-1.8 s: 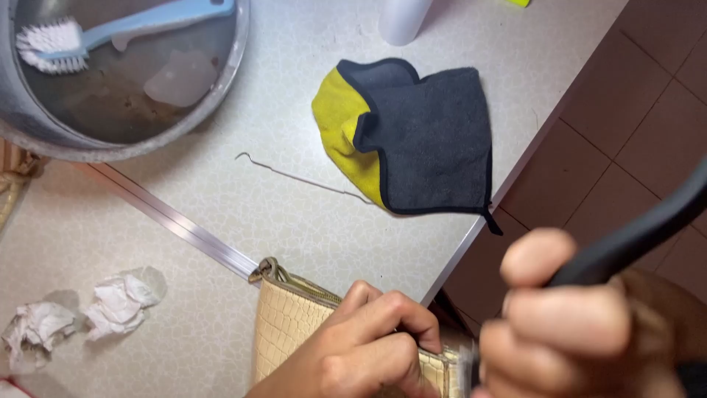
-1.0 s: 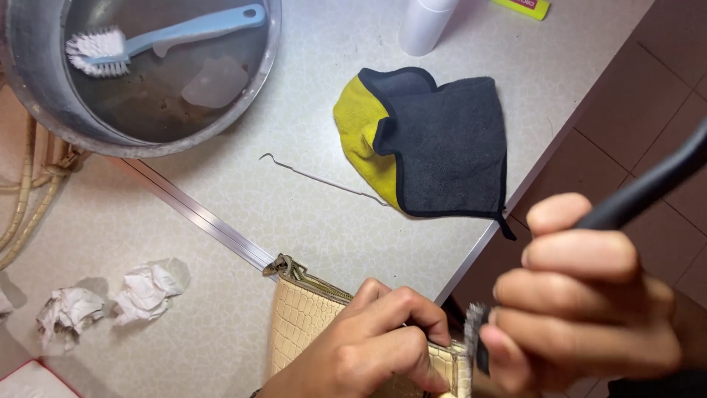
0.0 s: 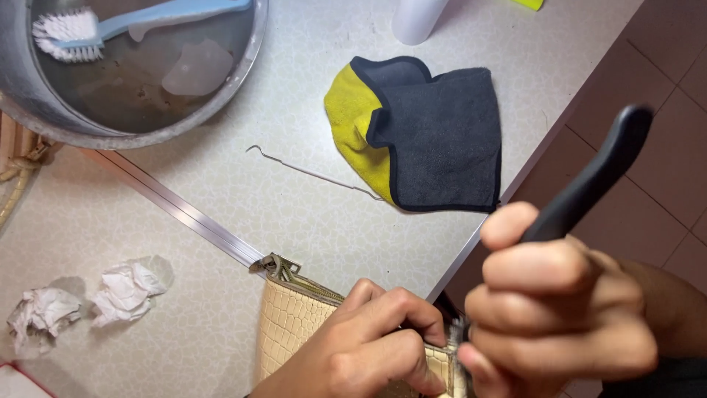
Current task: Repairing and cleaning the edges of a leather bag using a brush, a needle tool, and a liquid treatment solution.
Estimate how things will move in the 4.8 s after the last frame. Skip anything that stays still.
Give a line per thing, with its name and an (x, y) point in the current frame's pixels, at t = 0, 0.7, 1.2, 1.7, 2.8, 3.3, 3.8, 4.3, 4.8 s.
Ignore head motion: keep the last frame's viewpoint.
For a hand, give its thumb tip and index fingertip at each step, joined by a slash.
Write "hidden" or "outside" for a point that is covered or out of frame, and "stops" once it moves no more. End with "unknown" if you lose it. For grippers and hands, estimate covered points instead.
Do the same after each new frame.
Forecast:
cream crocodile-pattern leather bag: (305, 327) (303, 328) (300, 327) (301, 330) (308, 325) (307, 330) (281, 292) (314, 300) (312, 308)
black-handled small brush: (547, 230) (549, 263) (538, 263) (531, 292) (520, 245) (558, 251) (593, 214) (564, 282) (553, 306)
left hand: (436, 378)/(421, 389) (440, 389)/(419, 393) (442, 391)/(427, 391) (445, 370)/(409, 381) (442, 381)/(427, 390) (445, 386)/(413, 394) (421, 387)/(389, 380) (446, 385)/(433, 392) (455, 380)/(432, 385)
right hand: (472, 357)/(494, 335) (469, 353)/(497, 331) (458, 374)/(500, 366) (485, 292)/(485, 368) (456, 357)/(501, 355) outside/(520, 378) (491, 375)/(507, 358) (524, 350)/(544, 368) (483, 296)/(514, 329)

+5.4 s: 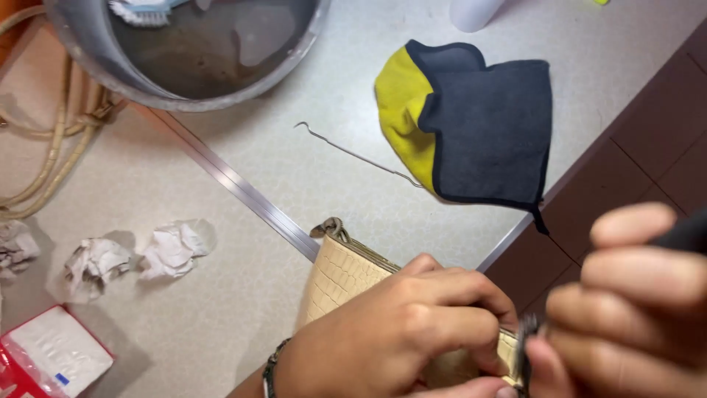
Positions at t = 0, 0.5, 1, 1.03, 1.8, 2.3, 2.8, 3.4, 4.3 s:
cream crocodile-pattern leather bag: (348, 283) (355, 289) (352, 288) (350, 286) (351, 297) (349, 298) (348, 298) (356, 296) (351, 299)
black-handled small brush: (679, 238) (582, 305) (598, 267) (608, 235) (636, 271) (652, 303) (645, 234) (568, 345) (645, 296)
left hand: (503, 393)/(488, 378) (487, 360)/(485, 362) (498, 356)/(476, 360) (498, 354)/(478, 355) (465, 309)/(448, 351) (478, 319)/(450, 353) (478, 319)/(455, 354) (489, 323)/(473, 347) (488, 319)/(460, 352)
right hand: (529, 349)/(541, 355) (516, 325)/(577, 360) (533, 344)/(600, 381) (521, 330)/(587, 366) (591, 310)/(591, 380) (573, 341)/outside outside/(586, 373) (628, 380)/(579, 342) (577, 375)/outside

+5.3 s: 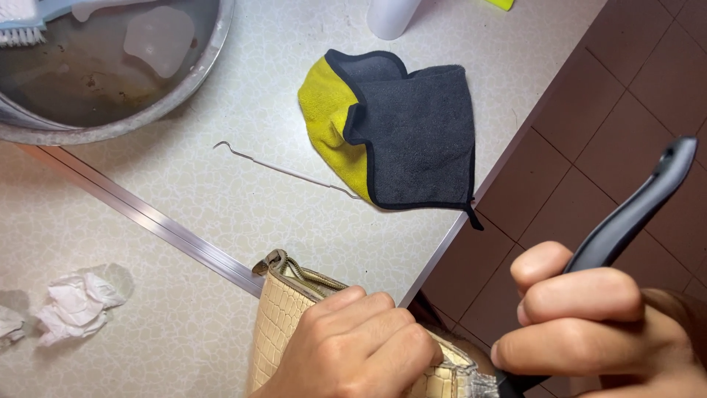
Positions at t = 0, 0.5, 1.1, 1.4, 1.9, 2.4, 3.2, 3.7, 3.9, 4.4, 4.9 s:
cream crocodile-pattern leather bag: (285, 321) (285, 322) (288, 323) (292, 324) (313, 311) (311, 312) outside outside outside (409, 384) (307, 295)
black-handled small brush: (589, 262) (575, 283) (586, 167) (551, 260) (522, 272) (512, 269) (509, 267) (483, 298) (503, 293) (574, 252) (595, 279)
left hand: (419, 323)/(398, 366) (425, 324)/(401, 366) (428, 333)/(402, 364) (431, 358)/(407, 372) (428, 352)/(396, 372) (426, 355)/(396, 373) outside outside outside (444, 390)/(406, 385) (443, 330)/(441, 344)
right hand: (542, 372)/outside (513, 289)/(504, 313) (493, 377)/(480, 307) (631, 349)/(508, 277) (494, 342)/(476, 374) (485, 347)/(473, 379) (495, 351)/(474, 334) (522, 304)/(510, 338) (502, 349)/(540, 330) (513, 366)/(492, 345) (507, 356)/(483, 373)

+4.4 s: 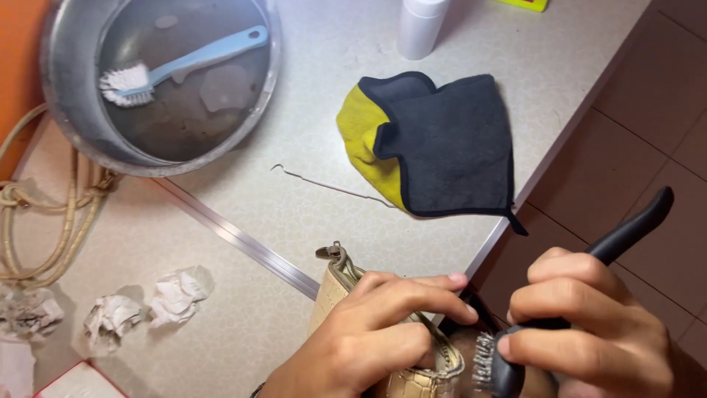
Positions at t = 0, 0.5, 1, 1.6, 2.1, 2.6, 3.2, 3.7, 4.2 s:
cream crocodile-pattern leather bag: (414, 370) (332, 291) (356, 300) (352, 302) (307, 291) (323, 307) (314, 305) (321, 307) (322, 306)
black-handled small brush: (597, 256) (620, 285) (634, 282) (611, 274) (650, 255) (621, 314) (624, 276) (608, 327) (623, 341)
left hand: (439, 375)/(417, 374) (450, 327)/(455, 342) (474, 341)/(464, 352) (466, 335)/(461, 358) (426, 336)/(427, 350) (453, 353)/(442, 347) (428, 325)/(417, 338) (445, 354)/(427, 348) (448, 323)/(428, 346)
right hand: (530, 369)/(514, 349) (525, 358)/(501, 374) (543, 357)/(534, 375) (533, 302)/(530, 321) (552, 376)/(535, 365) (503, 333)/(500, 340) (544, 314)/(552, 358) (569, 328)/(547, 374) (595, 301)/(539, 356)

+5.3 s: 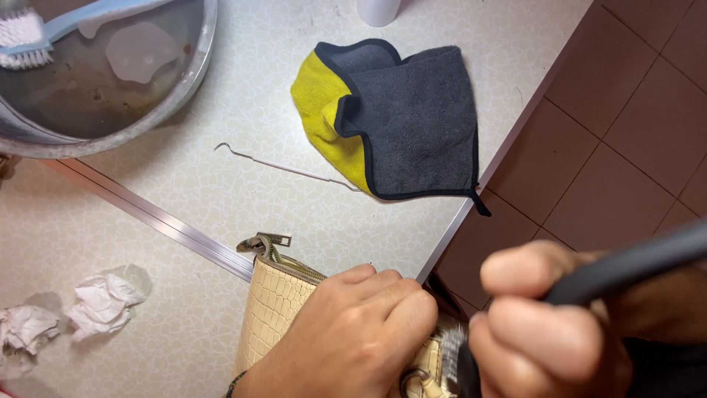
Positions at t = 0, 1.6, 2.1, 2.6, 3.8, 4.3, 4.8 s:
cream crocodile-pattern leather bag: (283, 310) (286, 310) (283, 314) (278, 316) (263, 327) stops
black-handled small brush: (574, 290) (532, 300) (554, 287) (562, 270) (564, 252) (574, 188) (550, 211)
left hand: (428, 342)/(408, 338) (427, 317)/(406, 343) (423, 318)/(406, 340) (418, 328)/(405, 340) (386, 334)/(365, 343) (379, 346)/(368, 345) (371, 340)/(364, 351)
right hand: (553, 316)/(506, 301) (486, 294)/(490, 339) (490, 312)/(514, 353) (497, 297)/(510, 338) (460, 347)/(425, 336) (479, 342)/(435, 307) (455, 344)/(440, 338)

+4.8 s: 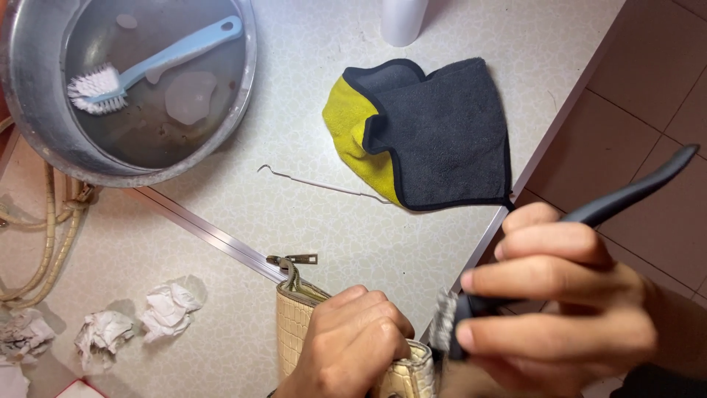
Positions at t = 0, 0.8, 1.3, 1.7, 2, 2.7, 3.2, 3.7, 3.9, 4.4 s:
cream crocodile-pattern leather bag: (300, 332) (306, 337) (317, 354) (394, 382) (388, 367) (279, 323) (274, 336) (280, 323) (290, 315) (294, 303)
black-handled small brush: (577, 221) (569, 258) (534, 267) (478, 194) (342, 237) (384, 201) stops
white double-ended hooked needle tool: (324, 186) (324, 186) (324, 186) (324, 186) (324, 186) (324, 186) (277, 190) (504, 248) (488, 259) (463, 249)
left hand: (398, 346)/(394, 358) (412, 346)/(396, 364) (429, 383)/(399, 371) (399, 372)/(388, 370) (391, 355)/(385, 359) (373, 329)/(381, 327) (378, 373)/(380, 329) (370, 330)/(379, 337) (380, 309)/(383, 331) (389, 300)/(386, 320)
right hand: (483, 353)/(468, 348) (492, 351)/(474, 347) outside/(478, 380) (406, 219)/(392, 213) (338, 215)/(339, 205) (316, 211)/(310, 181) (310, 184)/(297, 179) (512, 253)/(502, 247) (481, 288)/(477, 289) (472, 276)/(459, 285)

